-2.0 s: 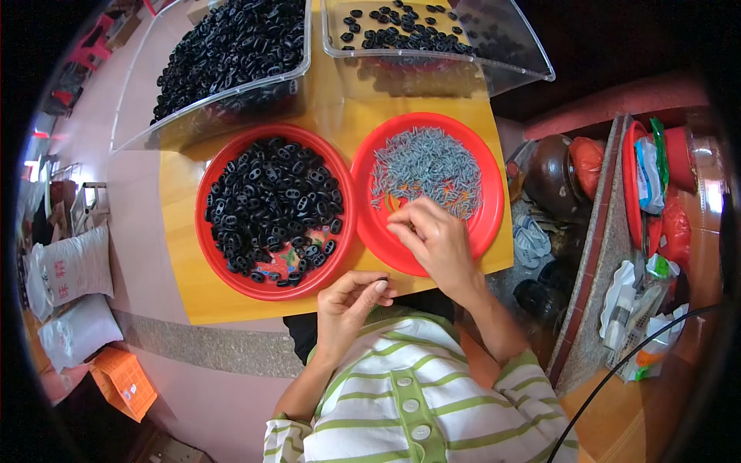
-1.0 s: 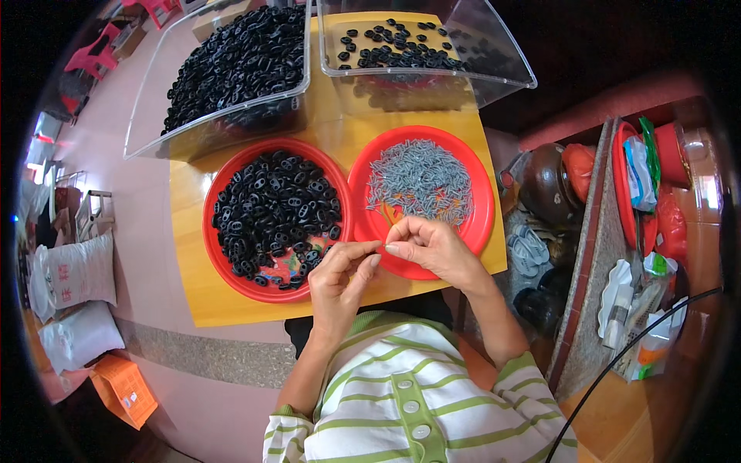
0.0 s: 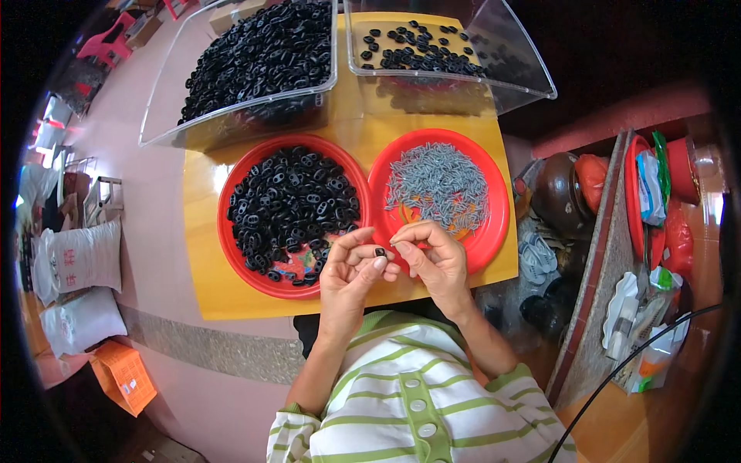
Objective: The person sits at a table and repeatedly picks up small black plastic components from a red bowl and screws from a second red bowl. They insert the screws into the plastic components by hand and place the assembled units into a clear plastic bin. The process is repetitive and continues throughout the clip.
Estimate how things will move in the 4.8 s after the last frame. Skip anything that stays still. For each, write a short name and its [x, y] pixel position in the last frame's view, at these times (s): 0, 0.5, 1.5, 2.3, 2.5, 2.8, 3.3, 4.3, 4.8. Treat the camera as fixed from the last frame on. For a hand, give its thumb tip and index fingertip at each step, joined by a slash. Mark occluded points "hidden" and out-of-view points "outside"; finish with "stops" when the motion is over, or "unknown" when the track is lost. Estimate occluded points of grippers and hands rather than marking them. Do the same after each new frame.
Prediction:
small black plastic insert: [380, 251] [372, 256] [371, 254] [315, 281] [312, 281] [315, 273] [337, 247] [339, 252] hidden
black oval plastic shell: hidden hidden hidden hidden hidden [321, 239] [351, 236] [349, 249] [345, 251]
small grey metal screw: [393, 245] [378, 254] [378, 254] hidden hidden hidden hidden hidden hidden
left hand: [379, 257]/[375, 238] [367, 259]/[373, 254] [368, 260]/[375, 251] [313, 285]/[315, 277] [311, 285]/[313, 277] [313, 279]/[317, 272] [335, 253]/[339, 246] [336, 257]/[339, 248] [342, 262]/[344, 248]
right hand: [402, 247]/[403, 243] [389, 255]/[387, 248] [388, 257]/[389, 251] [328, 250]/[322, 240] [327, 250]/[321, 240] [330, 243]/[329, 234] [366, 237]/[360, 236] [362, 251]/[355, 247] [357, 251]/[352, 253]

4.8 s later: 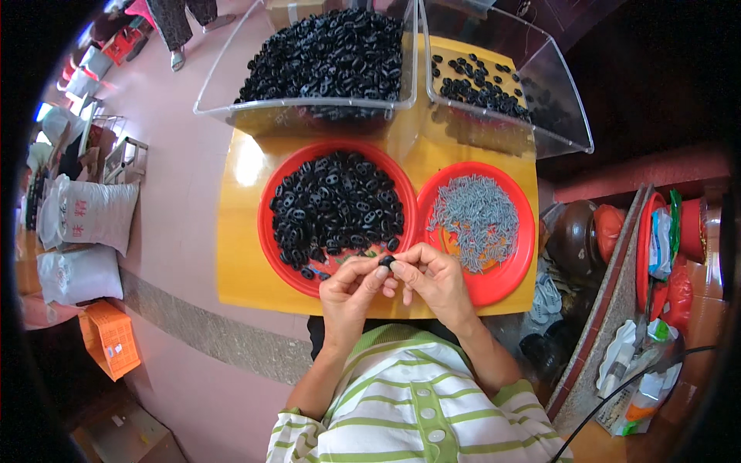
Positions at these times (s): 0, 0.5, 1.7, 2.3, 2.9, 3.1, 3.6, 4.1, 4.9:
black oval plastic shell: [387, 262] [398, 261] [395, 283] [400, 296] [414, 259] [506, 107] hidden hidden hidden
left hand: [381, 272]/[385, 259] [390, 268]/[397, 262] [394, 298]/[394, 269] [400, 311]/[396, 284] [395, 301]/[388, 261] [354, 266]/[353, 256] [358, 264]/[359, 252] [357, 264]/[358, 255] [379, 270]/[383, 258]
right hand: [400, 263]/[393, 265] [407, 268]/[404, 264] [405, 293]/[406, 276] [408, 311]/[409, 291] [420, 274]/[417, 251] [509, 121]/[514, 106] [453, 226]/[453, 220] [437, 240]/[440, 237] [432, 263]/[427, 256]

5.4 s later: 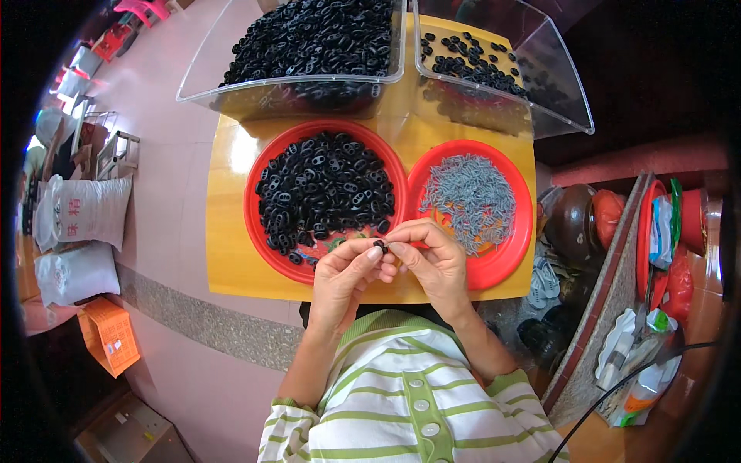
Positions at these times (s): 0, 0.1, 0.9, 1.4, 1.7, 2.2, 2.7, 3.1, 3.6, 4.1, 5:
small black plastic insert: [380, 245] [378, 245] [364, 261] [359, 266] [357, 265] [363, 251] [370, 249] [371, 247] hidden hidden hidden
black oval plastic shell: hidden hidden hidden hidden [356, 227] [383, 240] [385, 245] [383, 244] [375, 247] [383, 247] [393, 266]
left hand: [371, 251]/[381, 245] [370, 251]/[381, 244] [359, 264]/[365, 260] [355, 270]/[360, 265] [354, 270]/[359, 264] [360, 257]/[364, 250] [368, 257]/[371, 249] [370, 254]/[374, 246] [366, 253]/[375, 249] [368, 250]/[372, 232] [392, 275]/[385, 256]
right hand: [400, 245]/[394, 239] [399, 245]/[393, 239] [384, 246]/[378, 232] [358, 232]/[357, 219] [359, 232]/[360, 221] [394, 242]/[387, 233] [396, 250]/[390, 237] [393, 251]/[389, 239] [385, 260]/[382, 240] [388, 264]/[391, 241] [398, 277]/[397, 263]

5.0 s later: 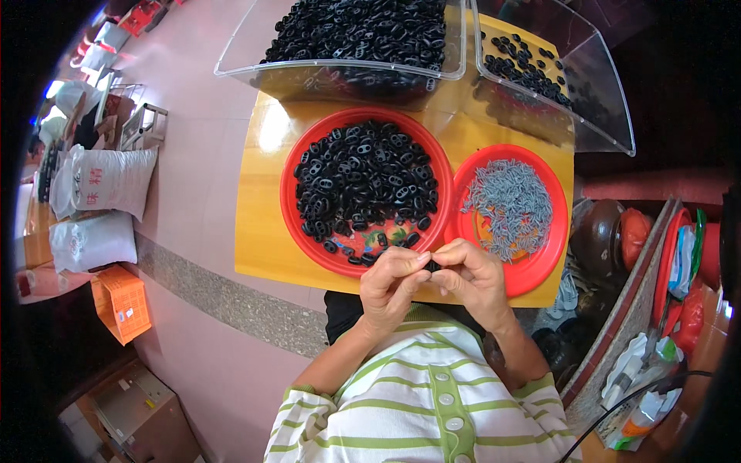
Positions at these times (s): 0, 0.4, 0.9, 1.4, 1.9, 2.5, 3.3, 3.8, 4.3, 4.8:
black oval plastic shell: [432, 265] [572, 82] hidden hidden hidden hidden hidden hidden hidden hidden
small black plastic insert: hidden hidden hidden hidden hidden hidden [447, 242] [440, 242] [434, 248] [422, 244]
small grey metal screw: hidden hidden hidden hidden hidden [463, 233] [461, 243] [450, 245] hidden hidden
left hand: [429, 274]/[425, 255] [374, 241]/[376, 229] [378, 245]/[384, 229] [375, 244]/[379, 234] [379, 246]/[377, 240] [437, 255]/[442, 248] [443, 244]/[450, 239] [431, 245]/[441, 242] [430, 250]/[437, 249] [416, 248]/[423, 246]
right hand: [435, 277]/[436, 263] [573, 89]/[579, 77] [479, 216]/[481, 211] [465, 218]/[471, 214] [466, 226]/[471, 223] [474, 238]/[468, 232] [474, 251]/[473, 242] [461, 249]/[460, 242] [449, 256]/[451, 251] [435, 252]/[435, 246]

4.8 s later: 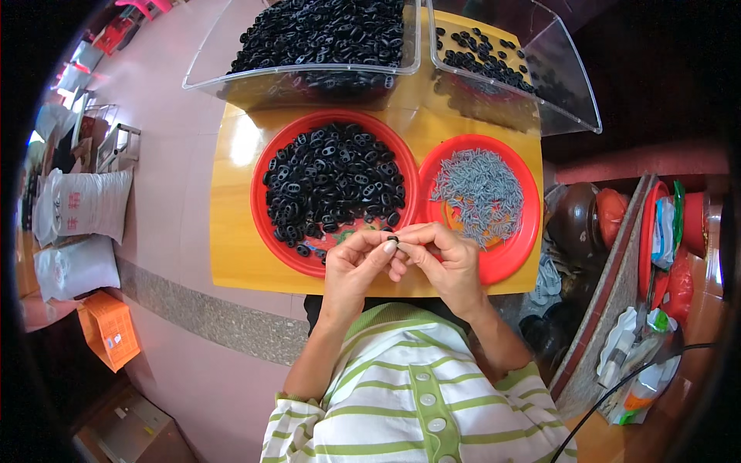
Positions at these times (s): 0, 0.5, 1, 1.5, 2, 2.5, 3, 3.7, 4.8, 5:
small black plastic insert: [393, 240] [400, 242] [397, 243] [371, 233] [383, 236] [378, 227] [376, 226] [381, 226] hidden hidden
left hand: [387, 243]/[393, 241] [398, 249]/[398, 243] [395, 249]/[397, 240] [370, 238]/[373, 226] [382, 240]/[384, 230] [374, 229]/[380, 224] [373, 232]/[378, 226] [379, 233]/[384, 224] [395, 242]/[401, 234] [388, 241]/[396, 239]
right hand: [406, 245]/[405, 239] [382, 200]/[376, 187] [385, 204]/[385, 194] [401, 229]/[399, 213] [404, 227]/[402, 213] [413, 221]/[406, 209] [405, 225]/[399, 213] [403, 229]/[400, 216] [413, 237]/[407, 226] [412, 240]/[408, 225]

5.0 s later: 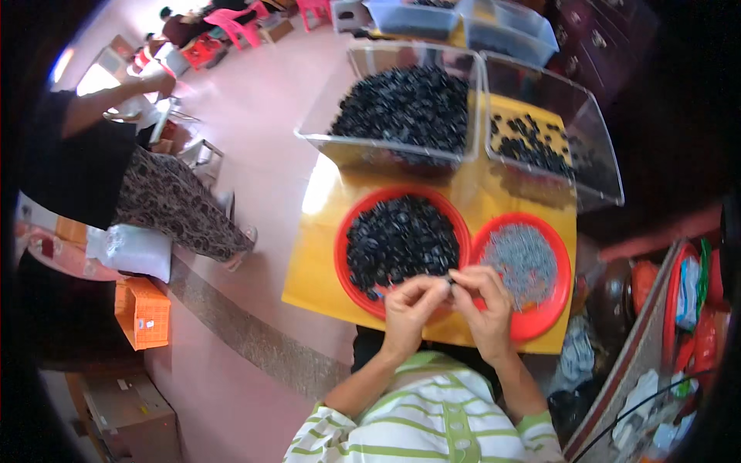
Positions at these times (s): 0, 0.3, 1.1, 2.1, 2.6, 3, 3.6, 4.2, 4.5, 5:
black oval plastic shell: [449, 280] [443, 280] [450, 285] [499, 236] hidden hidden hidden hidden hidden hidden
left hand: [440, 288]/[446, 287] [430, 283]/[436, 283] [436, 290]/[435, 270] [413, 273]/[411, 253] [415, 286]/[420, 277] [428, 277]/[424, 269] [427, 287]/[426, 280] [436, 293]/[443, 287] stops
right hand: [458, 288]/[457, 275] [446, 294]/[452, 271] [452, 298]/[453, 272] [506, 242]/[507, 226] [558, 190]/[561, 178] [494, 273]/[496, 269] [484, 274]/[488, 272] [470, 290]/[466, 284] [462, 289]/[457, 284] [462, 288]/[456, 282]

